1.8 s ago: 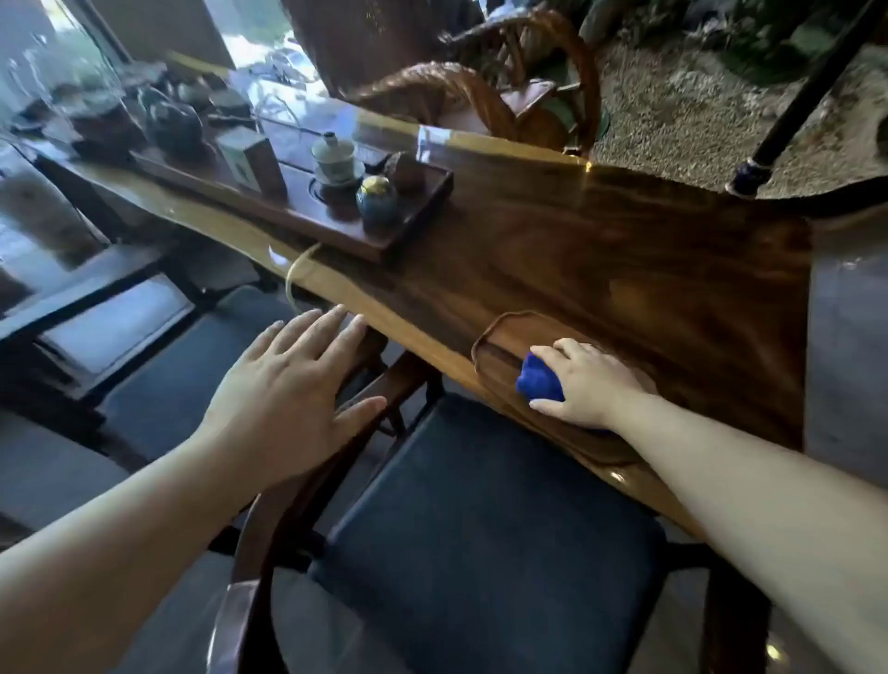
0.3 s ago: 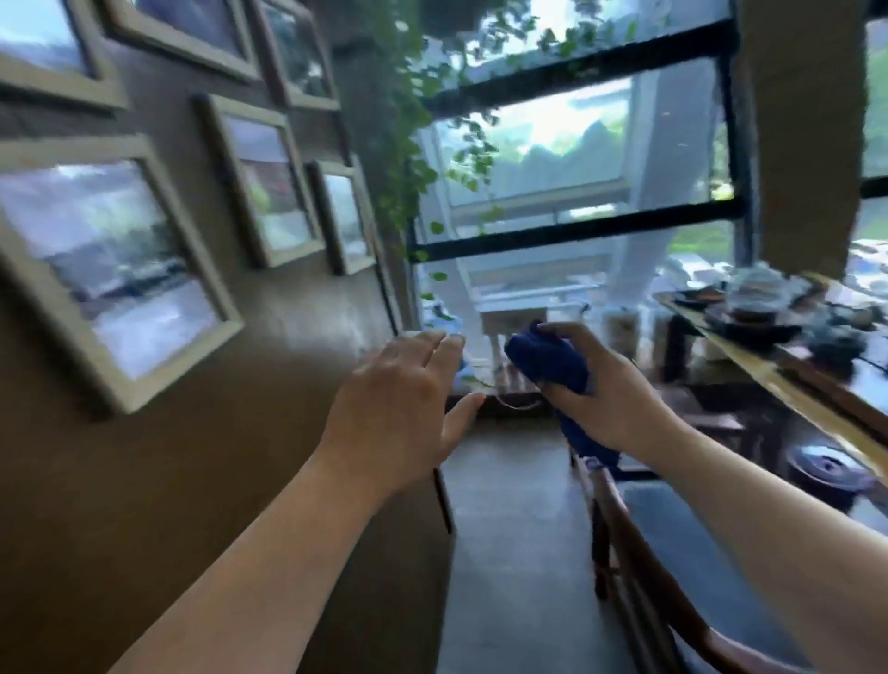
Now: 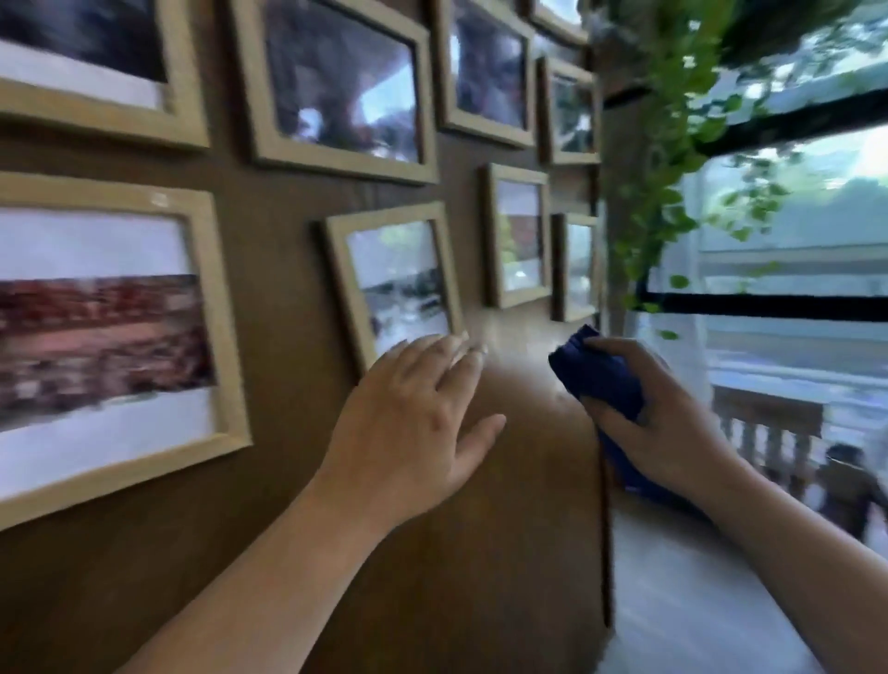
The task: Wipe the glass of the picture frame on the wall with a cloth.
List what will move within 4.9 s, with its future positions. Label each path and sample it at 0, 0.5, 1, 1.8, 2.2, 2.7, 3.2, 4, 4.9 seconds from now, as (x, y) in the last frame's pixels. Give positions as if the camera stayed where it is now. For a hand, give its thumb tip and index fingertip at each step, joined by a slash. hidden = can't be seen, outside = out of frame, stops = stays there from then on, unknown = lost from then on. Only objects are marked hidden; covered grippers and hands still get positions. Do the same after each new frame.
blue cloth: (602, 385) (299, 347) outside (128, 327) (40, 411) (193, 409) (154, 437) (398, 281) (407, 257)
left hand: (497, 414)/(469, 353) (43, 401)/outside (31, 451)/outside (29, 446)/outside (40, 461)/outside (39, 460)/outside (32, 463)/outside (356, 345)/(308, 251) (374, 320)/(337, 230)
right hand: (585, 397)/(587, 343) (289, 368)/(279, 303) outside (134, 365)/(114, 307) (67, 446)/(23, 394) (202, 444)/(177, 393) (179, 471)/(140, 427) (400, 308)/(392, 261) (404, 285)/(401, 242)

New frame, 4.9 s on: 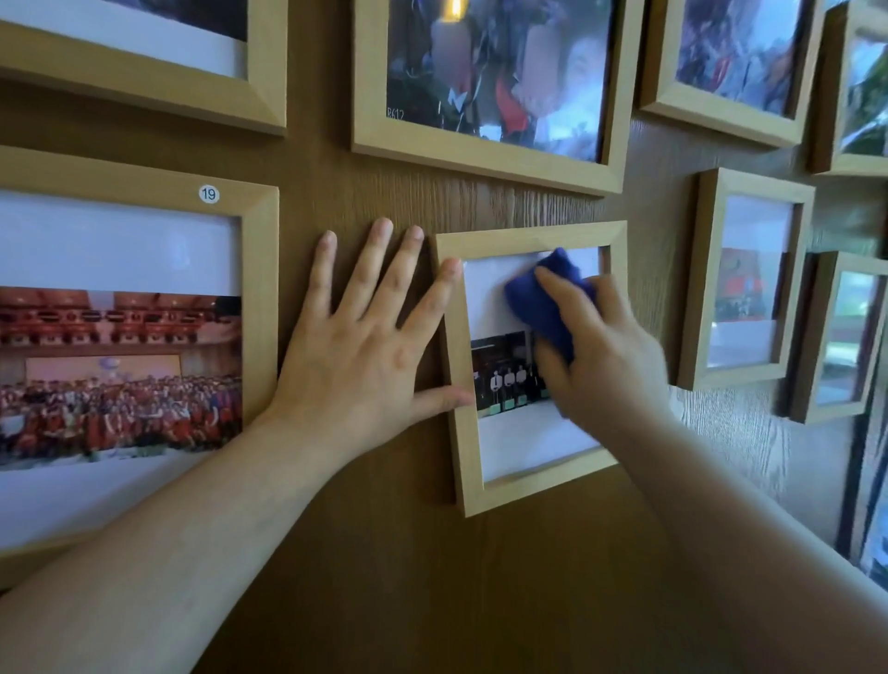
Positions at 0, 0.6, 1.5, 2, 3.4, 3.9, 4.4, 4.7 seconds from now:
blue cloth: (548, 299) (508, 369) (541, 451) (645, 391) (773, 237) (800, 240) (771, 279) (758, 301)
left hand: (478, 389)/(447, 250) (476, 385)/(447, 249) (474, 393)/(444, 254) (492, 393)/(464, 268) (746, 297)/(737, 182) (730, 298)/(728, 186) stops
right hand: (537, 339)/(543, 276) (513, 402)/(500, 346) (560, 482)/(530, 443) (652, 429)/(640, 368) (773, 260)/(771, 211) (795, 261)/(795, 220) (772, 303)/(764, 263) (764, 323)/(747, 285)

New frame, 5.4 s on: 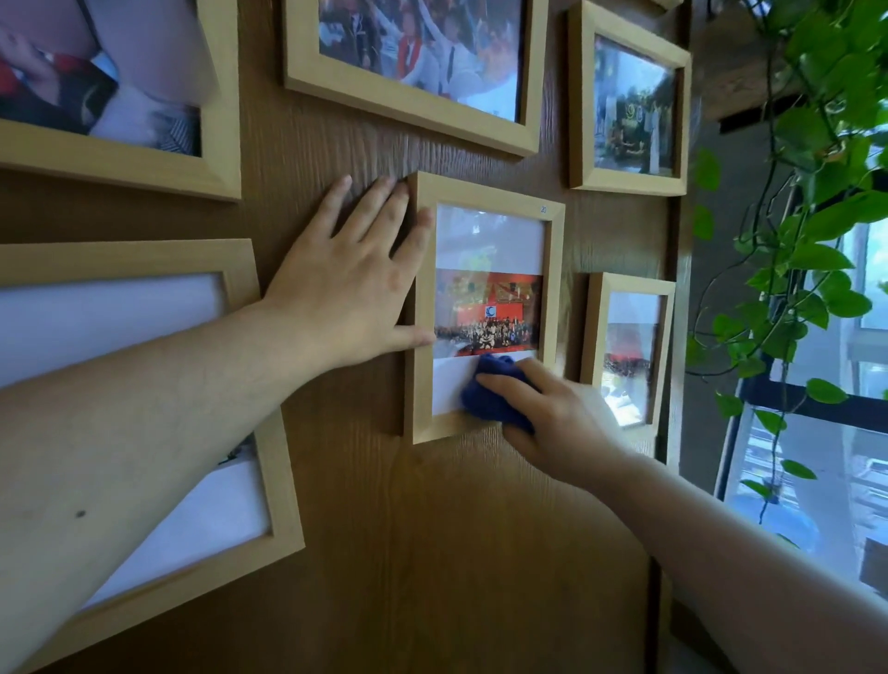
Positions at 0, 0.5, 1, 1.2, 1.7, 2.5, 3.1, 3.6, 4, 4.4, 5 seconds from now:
blue cloth: (497, 392) (565, 395) (693, 439) (706, 414) (672, 351) (659, 326) (660, 368) (654, 394) (619, 419) (655, 418) (771, 475)
left hand: (440, 334)/(424, 197) (442, 333)/(424, 197) (533, 370)/(527, 250) (587, 377)/(585, 271) (641, 322)/(633, 252) (607, 333)/(622, 264) (604, 337)/(616, 267) (607, 335)/(622, 276) (605, 337)/(618, 279) (605, 336)/(618, 280) (679, 452)/(682, 389)
right hand: (499, 421)/(483, 372) (565, 426)/(558, 373) (690, 472)/(682, 407) (702, 443)/(697, 383) (669, 365)/(671, 322) (658, 344)/(660, 308) (661, 389)/(654, 356) (659, 415)/(647, 381) (622, 442)/(606, 406) (666, 438)/(648, 409) (796, 500)/(777, 436)

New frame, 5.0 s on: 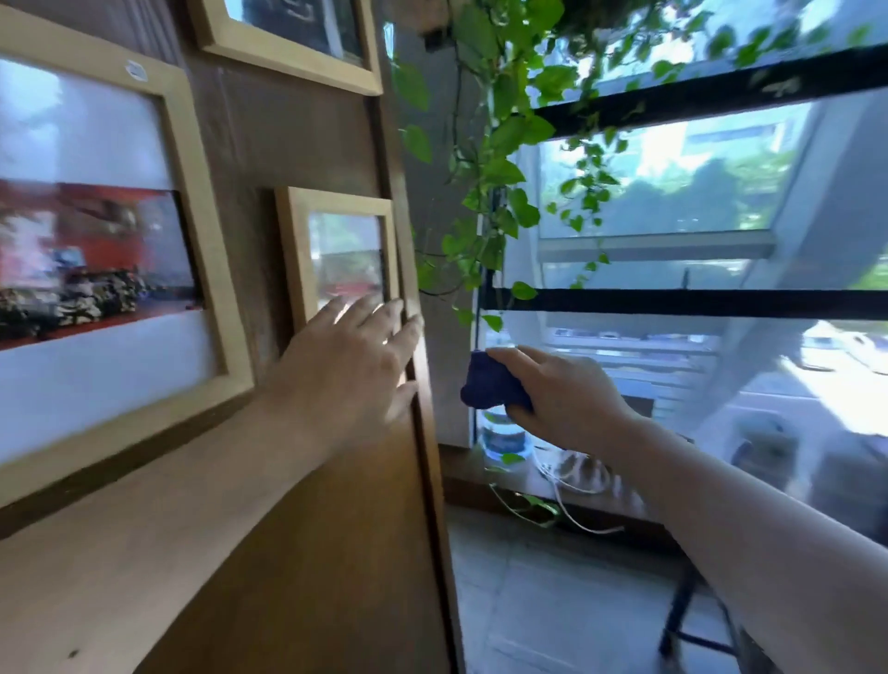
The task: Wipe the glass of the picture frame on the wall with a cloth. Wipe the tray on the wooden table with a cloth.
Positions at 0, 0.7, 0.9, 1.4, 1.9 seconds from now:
blue cloth: (491, 384) outside hidden hidden hidden
left hand: (410, 390)/(405, 320) outside outside unknown
right hand: (510, 400)/(491, 346) outside unknown

